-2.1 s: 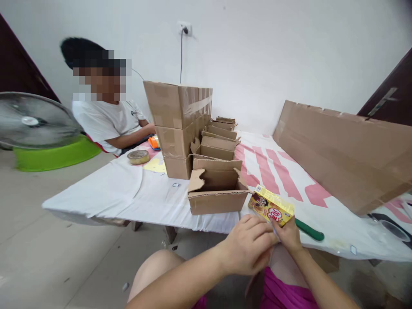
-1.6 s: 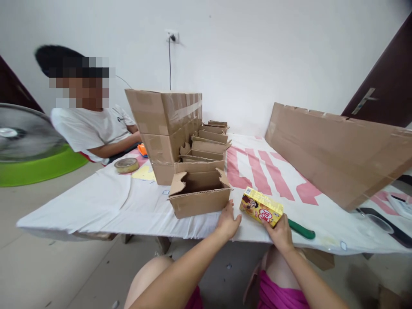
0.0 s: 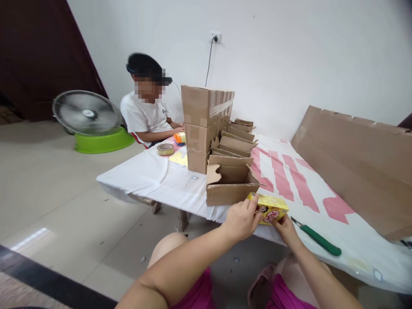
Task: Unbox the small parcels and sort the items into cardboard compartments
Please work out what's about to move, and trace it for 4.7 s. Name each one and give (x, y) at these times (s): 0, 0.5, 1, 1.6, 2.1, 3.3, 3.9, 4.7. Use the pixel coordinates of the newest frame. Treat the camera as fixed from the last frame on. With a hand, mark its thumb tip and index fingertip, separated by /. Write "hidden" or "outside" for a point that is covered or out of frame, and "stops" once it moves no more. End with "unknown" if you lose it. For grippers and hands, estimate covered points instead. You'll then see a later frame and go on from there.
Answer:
yellow snack carton: (269, 209) (252, 208) (250, 208) (249, 208) (243, 209) stops
left hand: (261, 214)/(258, 197) (209, 179)/(204, 172) (211, 175)/(208, 173) (216, 176)/(215, 180) (218, 174)/(216, 182) (220, 175)/(219, 180) stops
right hand: (269, 216)/(271, 211) (258, 214)/(262, 210) (255, 216)/(260, 209) (257, 216)/(258, 208) (241, 173)/(239, 167) (242, 177)/(237, 180) (236, 177)/(232, 175) (240, 179)/(236, 178)

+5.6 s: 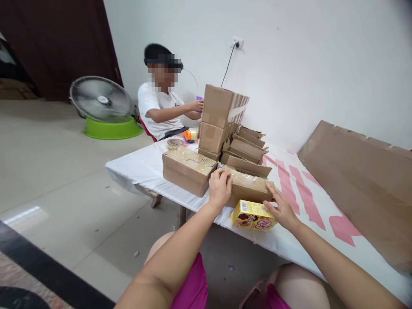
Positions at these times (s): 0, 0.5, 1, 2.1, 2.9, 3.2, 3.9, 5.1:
yellow snack carton: (254, 216) (261, 221) (257, 213) (240, 197) (242, 178) stops
empty open cardboard box: (248, 185) (244, 186) (246, 185) (242, 176) (244, 165) stops
small taped cardboard parcel: (189, 171) (189, 171) (189, 171) (189, 171) (189, 171) (189, 171) (191, 171) (249, 210)
left hand: (230, 178)/(230, 175) (267, 233)/(269, 214) (252, 211)/(258, 205) (236, 198)/(237, 198) (241, 199)/(240, 182) (242, 198)/(242, 188) (161, 162)/(167, 163) (230, 187)/(227, 186)
right hand: (265, 202)/(266, 185) (268, 201)/(267, 187) (274, 222)/(268, 208) (256, 226)/(253, 222) (256, 227)/(253, 223) (255, 226)/(253, 223) (256, 227)/(253, 223) (278, 222)/(268, 214)

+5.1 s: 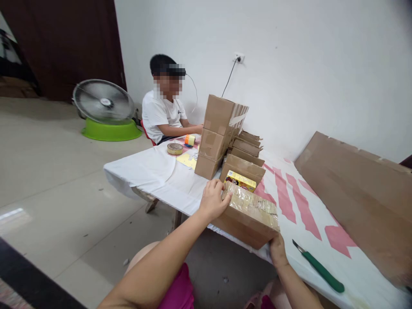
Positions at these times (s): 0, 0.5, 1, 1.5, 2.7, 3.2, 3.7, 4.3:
small taped cardboard parcel: (246, 216) (247, 216) (259, 223) (260, 224) (263, 228) (262, 226) (261, 229) (265, 234)
green utility knife: (320, 268) (320, 268) (321, 252) (277, 213) (274, 209) (299, 224) (298, 218) (278, 214)
left hand: (228, 193)/(225, 191) (231, 194)/(228, 191) (245, 205)/(243, 198) (247, 207)/(243, 198) (244, 203)/(245, 199) (245, 203)/(245, 197) (248, 206)/(247, 201) (248, 206)/(248, 202)
right hand: (275, 229)/(265, 222) (283, 229)/(282, 224) (315, 237)/(310, 231) (260, 207)/(263, 207) (262, 214)/(269, 212) (288, 229)/(298, 229) (273, 211)/(282, 215) (268, 218)/(272, 219)

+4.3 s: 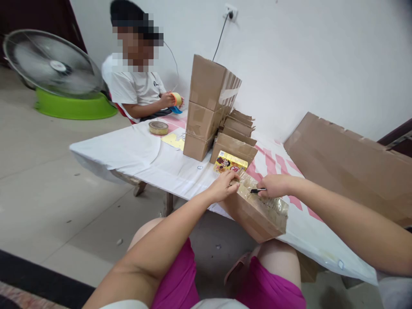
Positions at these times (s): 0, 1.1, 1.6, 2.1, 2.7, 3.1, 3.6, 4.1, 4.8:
green utility knife: (269, 191) (265, 194) (298, 198) (298, 213) (298, 231) stops
right hand: (259, 194)/(262, 195) (258, 197)/(260, 197) (280, 189)/(283, 193) unknown

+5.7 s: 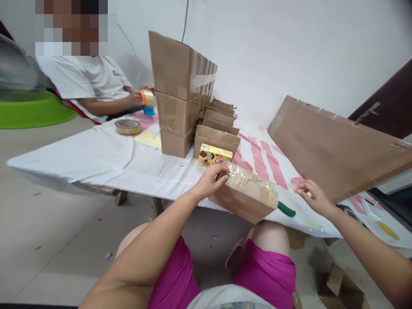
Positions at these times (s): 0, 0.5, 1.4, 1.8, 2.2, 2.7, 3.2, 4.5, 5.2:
small taped cardboard parcel: (244, 193) (244, 194) (249, 195) (249, 192) (249, 190) (249, 193) (249, 194) (209, 166) (209, 166)
red snack packet: hidden hidden (245, 189) (245, 189) (245, 189) (246, 189) (245, 189) (259, 199) (259, 204)
left hand: (227, 176)/(229, 174) (229, 176)/(230, 169) (234, 193)/(230, 192) (228, 199)/(231, 168) (228, 205)/(226, 162) (227, 207)/(226, 162) (225, 209)/(223, 161) (210, 180)/(212, 177) (241, 203)/(249, 193)
right hand: (297, 190)/(298, 193) (305, 222)/(311, 231) (270, 193)/(273, 179) (272, 172)/(274, 171) (281, 167)/(281, 165) (252, 197)/(248, 191) (251, 194)/(251, 198) (266, 208)/(266, 201) (271, 205)/(270, 199)

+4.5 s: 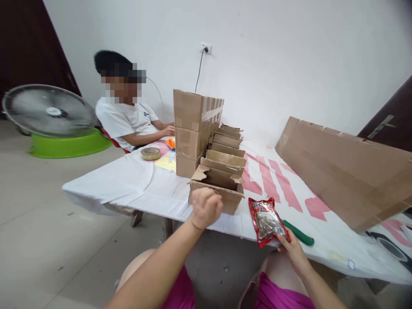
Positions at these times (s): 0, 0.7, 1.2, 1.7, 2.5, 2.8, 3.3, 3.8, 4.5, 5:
red snack packet: (268, 221) (267, 227) (273, 219) (268, 189) (267, 223) (253, 230) (252, 228) (256, 228) (258, 229) (256, 228)
left hand: (217, 200)/(219, 198) (250, 226)/(257, 214) (259, 221)/(262, 206) (264, 211)/(260, 190) (263, 222)/(254, 192) (247, 227)/(243, 215) (244, 218)/(239, 210) (239, 213)/(233, 216) (239, 210)/(233, 214) (236, 206)/(232, 213)
right hand: (277, 233)/(277, 224) (282, 229)/(281, 222) (277, 227)/(283, 215) (272, 192)/(273, 187) (279, 215)/(267, 212) (268, 221)/(262, 218) (264, 221)/(260, 217) (263, 220)/(260, 217) (264, 222)/(261, 218) (263, 228)/(258, 217)

